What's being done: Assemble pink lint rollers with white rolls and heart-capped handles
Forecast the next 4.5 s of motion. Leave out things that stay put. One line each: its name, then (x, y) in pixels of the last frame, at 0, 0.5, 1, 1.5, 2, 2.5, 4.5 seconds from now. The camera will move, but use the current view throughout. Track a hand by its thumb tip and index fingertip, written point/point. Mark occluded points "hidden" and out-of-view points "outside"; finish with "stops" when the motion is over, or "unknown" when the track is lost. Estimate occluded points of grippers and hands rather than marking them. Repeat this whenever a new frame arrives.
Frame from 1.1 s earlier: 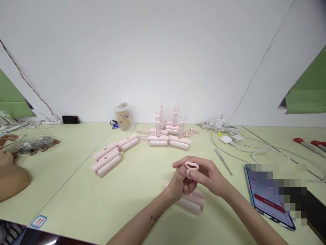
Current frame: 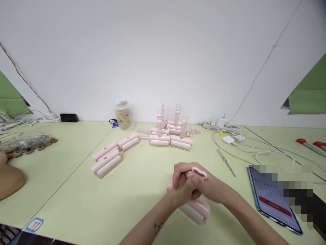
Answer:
pink lint roller with heart-capped handle: (193, 206) (194, 206) (204, 217) (206, 216) (204, 217) (201, 210) (175, 150)
pink roller head with white roll: (107, 163) (107, 163) (107, 163) (107, 163) (107, 163) (107, 163) (165, 188)
pink heart cap: (199, 173) (206, 172) (216, 184) (221, 178) (216, 183) (214, 184) (178, 126)
left hand: (204, 176)/(199, 185) (198, 172)/(207, 174) (213, 188)/(206, 201) (210, 172)/(206, 191) (204, 184)/(207, 193) (212, 223)/(201, 183) (151, 202)/(158, 184)
right hand: (184, 183)/(181, 191) (213, 150)/(188, 155) (189, 175)/(183, 166) (197, 168)/(211, 185) (198, 178)/(209, 182) (206, 194)/(201, 169) (213, 131)/(214, 129)

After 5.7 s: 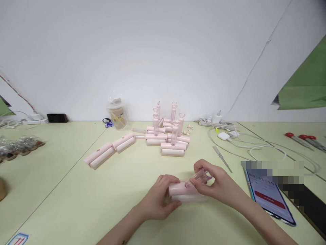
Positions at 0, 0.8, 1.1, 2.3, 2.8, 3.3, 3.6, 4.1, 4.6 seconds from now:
pink roller head with white roll: (186, 191) (182, 193) (183, 193) (184, 194) (190, 198) (191, 198) (191, 196) (190, 196) (192, 200)
translucent pink handle tube: (200, 178) (192, 177) (190, 179) (186, 179) (186, 180) (186, 179) hidden hidden hidden
pink heart cap: hidden hidden hidden (205, 130) (193, 161) (193, 165) (193, 162) (189, 162) (192, 165)
left hand: (177, 204)/(180, 183) (179, 207)/(181, 187) (179, 206)/(180, 185) (173, 218)/(167, 165) (177, 152)/(203, 170) (176, 156)/(196, 175) (194, 159)/(194, 179) (188, 162)/(187, 171) (187, 165)/(189, 183)
right hand: (194, 180)/(199, 178) (179, 176)/(193, 180) (190, 190)/(185, 184) (199, 129)/(199, 127) (189, 166)/(187, 165) (189, 170)/(187, 168) (189, 169)/(189, 169) (189, 166)/(188, 170) (181, 167)/(191, 168)

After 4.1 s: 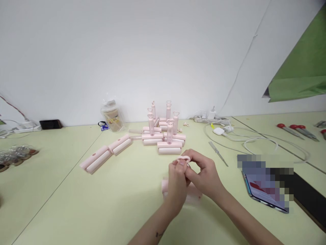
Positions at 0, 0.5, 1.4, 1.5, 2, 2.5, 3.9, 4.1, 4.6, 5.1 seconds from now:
pink roller head with white roll: (186, 193) (188, 198) (189, 199) (188, 200) (178, 195) (149, 152) (145, 151) stops
pink roller head with white roll: (120, 144) (120, 144) (120, 144) (120, 144) (120, 144) (120, 144) (158, 195) (164, 195) (178, 189) (182, 191)
translucent pink handle tube: hidden hidden hidden (185, 181) (176, 177) (146, 139) stops
translucent pink handle tube: (136, 137) (136, 137) (136, 137) (136, 137) (136, 137) (136, 137) hidden hidden (188, 167) (191, 175)
pink heart cap: (183, 160) (187, 168) (193, 171) (190, 171) (180, 163) (144, 127) stops
left hand: (183, 159)/(183, 169) (181, 163)/(185, 180) (191, 170)/(187, 180) (176, 165)/(188, 182) (170, 200)/(174, 187) (143, 156)/(140, 141) (160, 208)/(161, 185) (159, 210)/(163, 186) (174, 205)/(174, 182) (180, 199)/(178, 184)
right hand: (184, 164)/(183, 168) (176, 165)/(186, 166) (176, 167)/(167, 157) (183, 172)/(176, 157) (185, 168)/(178, 155) (172, 186)/(164, 182) unknown

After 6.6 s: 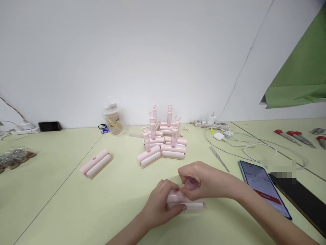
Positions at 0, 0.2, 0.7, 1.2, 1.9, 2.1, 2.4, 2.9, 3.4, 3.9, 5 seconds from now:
pink roller head with white roll: (185, 201) (186, 200) (195, 198) (192, 204) (196, 205) (196, 206) (196, 206) (196, 206) (195, 206) (187, 201) (175, 160)
pink roller head with white roll: (96, 163) (96, 163) (96, 163) (96, 163) (96, 163) (96, 163) (96, 163) (96, 163) (96, 163) (96, 163) (172, 189)
translucent pink handle tube: (191, 184) (190, 181) (188, 185) (191, 180) (191, 181) (191, 183) (191, 182) (193, 185) (196, 190) (191, 188) (176, 145)
pink heart cap: hidden hidden hidden (188, 127) (201, 173) (201, 174) (201, 173) (204, 173) (202, 176) (196, 174) (177, 134)
left hand: (182, 206)/(181, 192) (182, 208)/(181, 193) (210, 214)/(192, 163) (211, 180)/(197, 187) (202, 188)/(201, 179) (200, 188)/(199, 179) (202, 188)/(197, 181) (202, 171)/(196, 180) (189, 171)/(194, 187) (148, 155)/(151, 155) (164, 197)/(168, 171)
right hand: (188, 189)/(195, 185) (186, 191)/(192, 186) (185, 130)/(183, 129) (187, 127)/(185, 125) (186, 170)/(185, 175) (188, 172)/(185, 181) (188, 171)/(188, 184) (190, 174)/(183, 181) (193, 175)/(179, 168) (193, 211)/(186, 178) (190, 135)/(190, 133)

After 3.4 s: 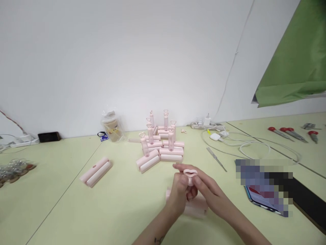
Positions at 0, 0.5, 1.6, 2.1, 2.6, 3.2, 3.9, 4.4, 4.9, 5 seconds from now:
pink roller head with white roll: (191, 206) (185, 202) (172, 163) stops
pink roller head with white roll: (96, 171) (96, 171) (173, 192) (172, 193) (171, 194) (173, 195) (180, 198) (184, 200) stops
translucent pink handle tube: (190, 189) (187, 189) (172, 148) stops
translucent pink handle tube: (134, 140) (134, 140) (134, 140) (130, 147) (125, 152) (172, 168) (184, 180) (189, 179) (191, 182) (193, 183)
pink heart cap: (191, 175) (190, 175) (173, 137) stops
pink heart cap: (183, 131) (183, 131) (183, 131) (187, 135) (190, 138) (182, 178) (186, 184) hidden hidden hidden
left hand: (184, 173)/(191, 188) (146, 159)/(148, 159) (163, 201)/(166, 174) (134, 141)/(134, 137) (125, 156)/(126, 153) (178, 174)/(174, 164) (180, 204)/(180, 190) (181, 204)/(179, 192) (181, 207)/(183, 192) (180, 208)/(181, 191)
right hand: (188, 176)/(176, 170) (192, 212)/(184, 180) (187, 137)/(187, 135) (179, 134)/(180, 132) (186, 138)/(186, 137) (177, 190)/(173, 172) (185, 191)/(183, 191) (180, 187)/(190, 190) (185, 195)/(195, 197) (186, 194)/(195, 196)

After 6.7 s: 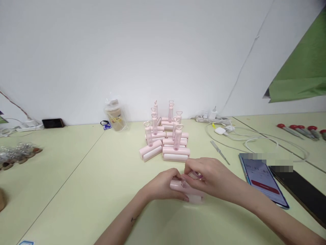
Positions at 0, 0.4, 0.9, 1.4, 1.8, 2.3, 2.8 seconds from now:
pink roller head with white roll: (186, 191) (188, 191) (188, 192) (185, 200) (188, 203) stops
translucent pink handle tube: (193, 176) (188, 174) (188, 179) (183, 182) (183, 187) stops
pink heart cap: hidden hidden hidden (213, 170) (192, 171) (188, 169) (187, 172)
left hand: (187, 204)/(184, 182) (187, 204)/(185, 180) (189, 205)/(185, 182) (188, 192)/(178, 163) (169, 159)/(191, 176) (168, 163)/(193, 186) (169, 164)/(190, 191)
right hand: (186, 176)/(192, 181) (185, 179)/(186, 179) (185, 184)/(186, 186) (207, 158)/(202, 152) (184, 181)/(180, 166) (185, 177)/(182, 176) (185, 178)/(183, 182)

